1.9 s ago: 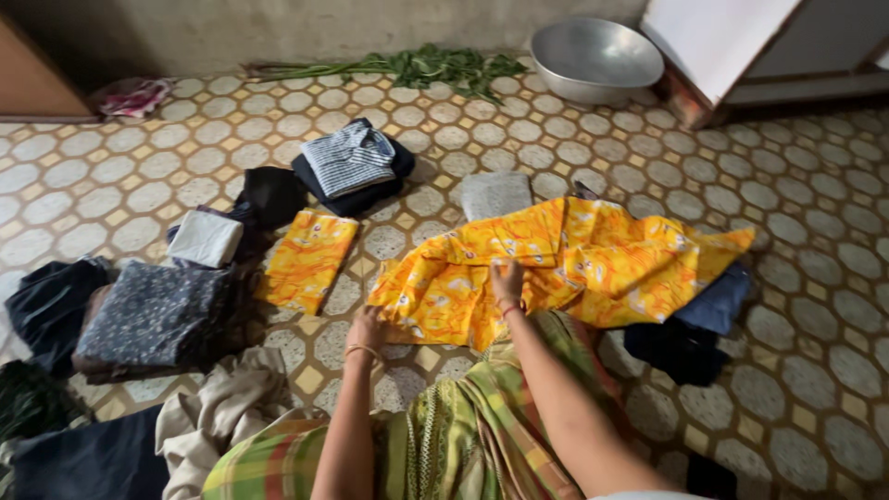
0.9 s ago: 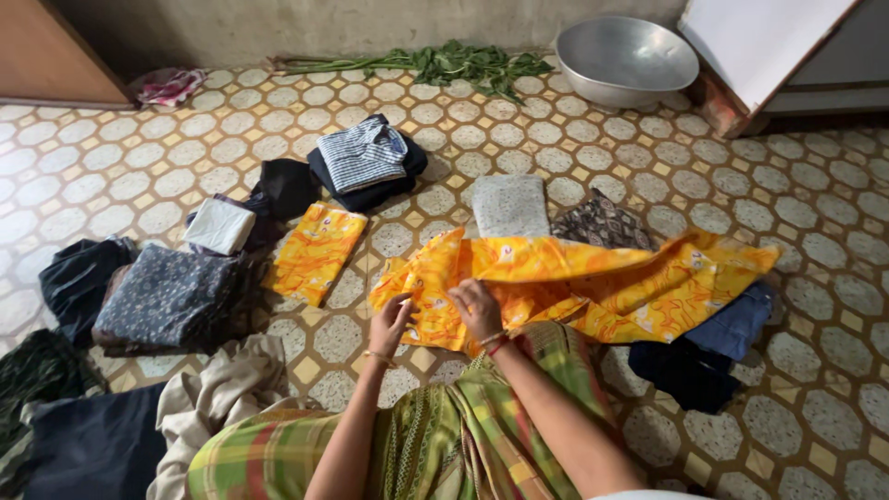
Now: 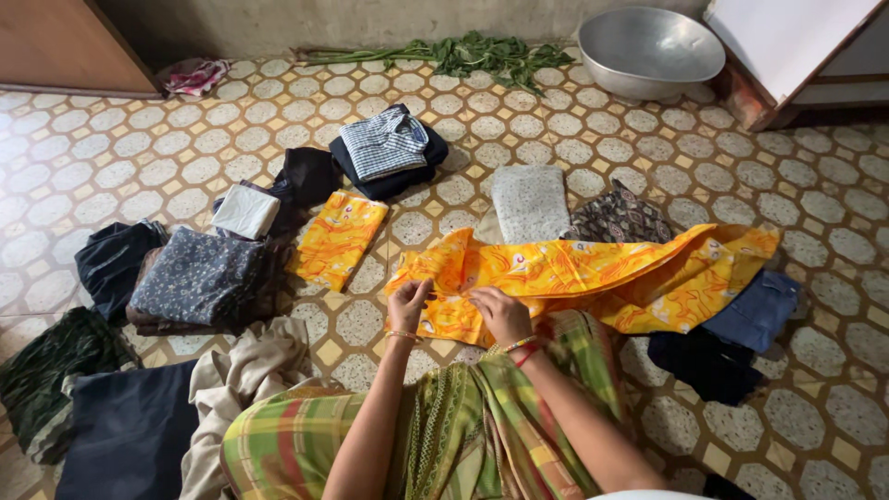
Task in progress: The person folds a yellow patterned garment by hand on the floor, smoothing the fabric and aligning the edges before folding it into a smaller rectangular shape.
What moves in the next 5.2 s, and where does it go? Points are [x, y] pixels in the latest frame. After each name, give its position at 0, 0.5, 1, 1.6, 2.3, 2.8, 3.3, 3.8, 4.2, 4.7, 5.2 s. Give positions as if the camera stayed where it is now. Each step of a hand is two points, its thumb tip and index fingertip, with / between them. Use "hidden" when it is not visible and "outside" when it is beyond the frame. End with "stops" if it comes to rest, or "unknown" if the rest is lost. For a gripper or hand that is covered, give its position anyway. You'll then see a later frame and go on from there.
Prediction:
yellow patterned garment: [576, 278] [579, 284] [584, 291] [588, 291] [587, 290] [585, 287] [574, 286] [501, 262] [479, 299] [422, 199] [438, 174]
left hand: [428, 282]/[429, 287] [438, 284]/[441, 288] [447, 286]/[449, 291] [453, 286]/[455, 289] [464, 294]/[457, 294] [459, 291]/[457, 292] [429, 297]/[428, 304] [366, 297]/[339, 274] [459, 186]/[451, 184] [128, 92]/[129, 87] [23, 155]/[51, 166]
right hand: [473, 303]/[472, 294] [470, 300]/[474, 294] [464, 304]/[473, 298] [466, 294]/[470, 284] [465, 287]/[472, 283] [466, 284]/[467, 284] [516, 245]/[516, 247] [569, 153]/[564, 152] [476, 238]/[491, 193] [686, 115]/[675, 119] [826, 101]/[813, 107]

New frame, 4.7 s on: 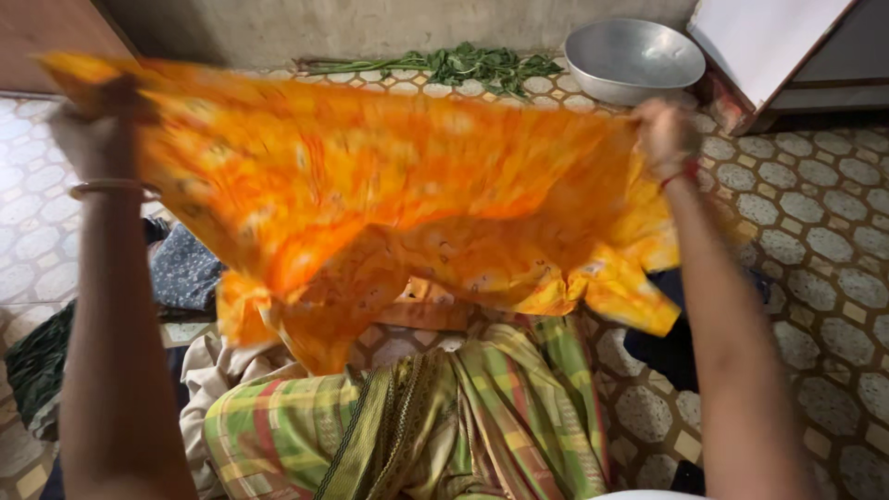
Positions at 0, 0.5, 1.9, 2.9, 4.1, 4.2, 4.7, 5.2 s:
yellow patterned garment: [396, 187] [404, 160] [452, 263] [457, 250] [353, 201] [350, 204] [375, 181] [370, 168]
left hand: [127, 87]/[129, 82] [34, 141]/[58, 153] [207, 347]/[214, 332] [433, 185]/[435, 174] [223, 74]/[218, 70] [162, 62]/[153, 64] [121, 85]/[108, 89] [111, 112]/[101, 110]
right hand: [642, 111]/[633, 116] [757, 94]/[748, 99] [738, 293]/[731, 272] [453, 183]/[454, 155] [482, 327]/[488, 310] [505, 265]/[510, 234] [563, 70]/[566, 54] [583, 31]/[584, 29]

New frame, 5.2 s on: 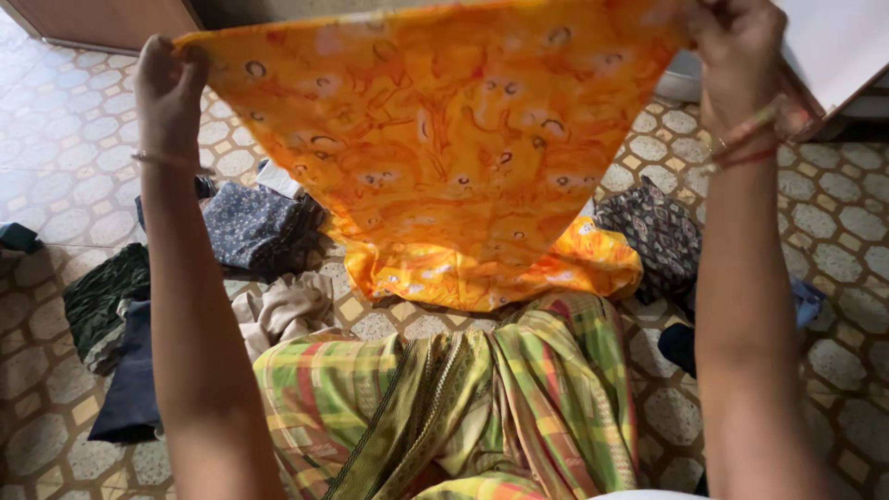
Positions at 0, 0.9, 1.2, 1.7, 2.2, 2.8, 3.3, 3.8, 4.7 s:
yellow patterned garment: [444, 132] [435, 111] [475, 102] [467, 198] [509, 143] [466, 248] [462, 256] [454, 252] [455, 250]
left hand: [208, 57]/[199, 55] outside [456, 12]/outside [453, 124]/[439, 81] [412, 208]/[393, 215] [398, 302]/[396, 298] [393, 292]/[390, 286] [404, 277]/[387, 280] [375, 261]/[349, 252]
right hand: [685, 3]/[686, 2] outside [468, 10]/[465, 10] [507, 50]/[511, 43] outside [580, 233]/[574, 230] [500, 261]/[503, 255] [515, 254]/[528, 254] [508, 239]/[533, 224]

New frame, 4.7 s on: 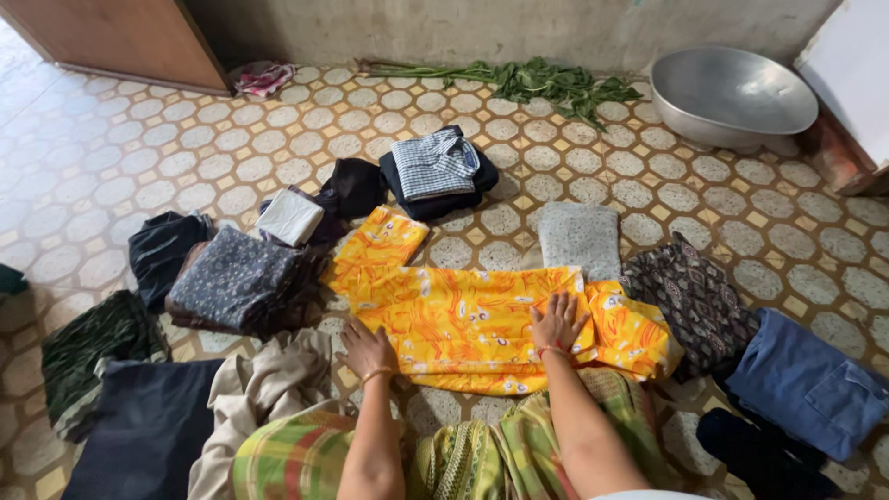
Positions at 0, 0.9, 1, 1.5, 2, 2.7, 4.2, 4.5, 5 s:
yellow patterned garment: [469, 317] [481, 327] [496, 327] [502, 325] [506, 325] [508, 323] [465, 303] [455, 314] [475, 315]
left hand: [381, 327]/[352, 316] [406, 324]/[404, 328] [436, 333]/[433, 334] [455, 332]/[454, 325] [458, 339]/[444, 314] [459, 331]/[440, 305] [427, 303]/[453, 309] [426, 313]/[428, 316] [462, 306]/[481, 303]
right hand: [530, 305]/[557, 287] [503, 319]/[515, 308] [501, 316]/[510, 309] [460, 312]/[461, 299] [474, 316]/[479, 311] [481, 322]/[489, 317] [441, 319]/[445, 305] [429, 339]/[431, 326] [498, 333]/[519, 306]

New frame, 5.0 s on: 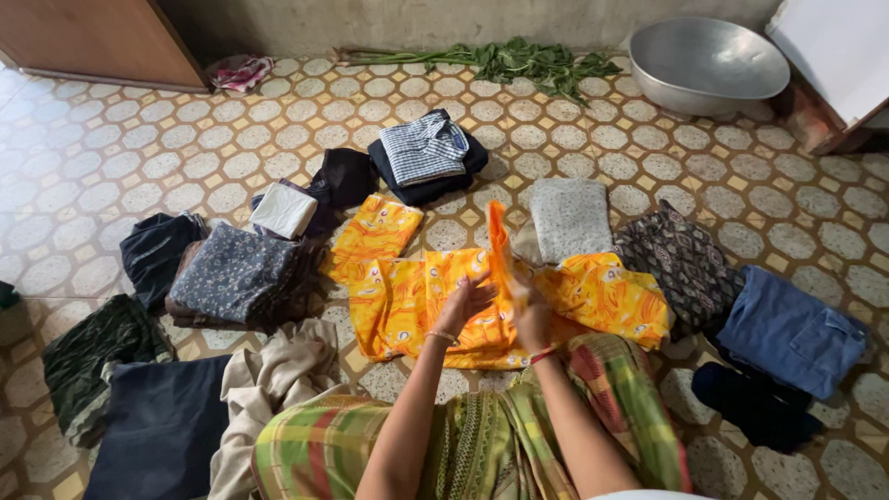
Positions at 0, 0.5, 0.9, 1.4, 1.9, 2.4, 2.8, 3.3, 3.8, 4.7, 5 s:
yellow patterned garment: [479, 285] [505, 293] [509, 291] [513, 291] [516, 293] [517, 294] [524, 291] [520, 292] [513, 292] [472, 288] [474, 293]
left hand: [466, 277]/[484, 274] [487, 341]/[486, 310] [480, 335]/[483, 302] [482, 319]/[471, 293] [477, 319]/[458, 293] [479, 300]/[459, 279] [475, 267]/[456, 249] [488, 314]/[476, 287] [508, 351]/[506, 325] [452, 304]/[452, 308] [457, 307]/[454, 311]
right hand: [503, 299]/[522, 272] [517, 289]/[533, 272] [493, 277]/[496, 296] [481, 286]/[485, 275] [496, 294]/[507, 284] [501, 296]/[513, 288] [503, 296]/[514, 289] [505, 295]/[515, 285] [571, 300]/[604, 300] [456, 316]/[459, 315] [493, 333]/[512, 287]

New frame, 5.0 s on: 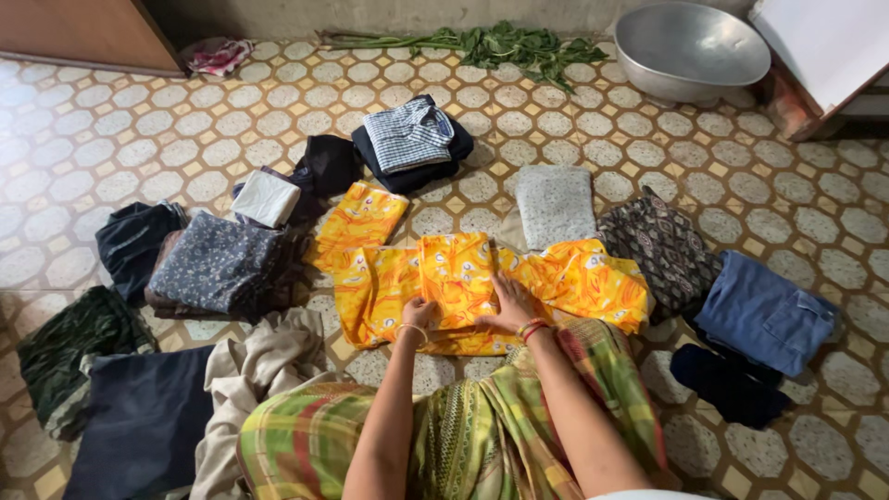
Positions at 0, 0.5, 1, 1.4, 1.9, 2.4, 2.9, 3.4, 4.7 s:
yellow patterned garment: [457, 281] [461, 283] [459, 283] [460, 284] [456, 281] [460, 285] [460, 280] [449, 277] [444, 294]
left hand: [440, 295]/[437, 298] [439, 289]/[435, 294] [436, 302]/[434, 303] [436, 311]/[419, 298] [490, 313]/[496, 292] [488, 258]/[476, 235] [463, 243]/[454, 235] [445, 251]/[438, 238] [445, 337]/[421, 301]
right hand: [475, 320]/[494, 274] [485, 324]/[506, 282] [503, 327]/[512, 292] [501, 337]/[483, 305] [475, 346]/[475, 326] [484, 347]/[473, 336] [478, 299]/[480, 300] [502, 278]/[499, 281] [440, 331]/[433, 300]

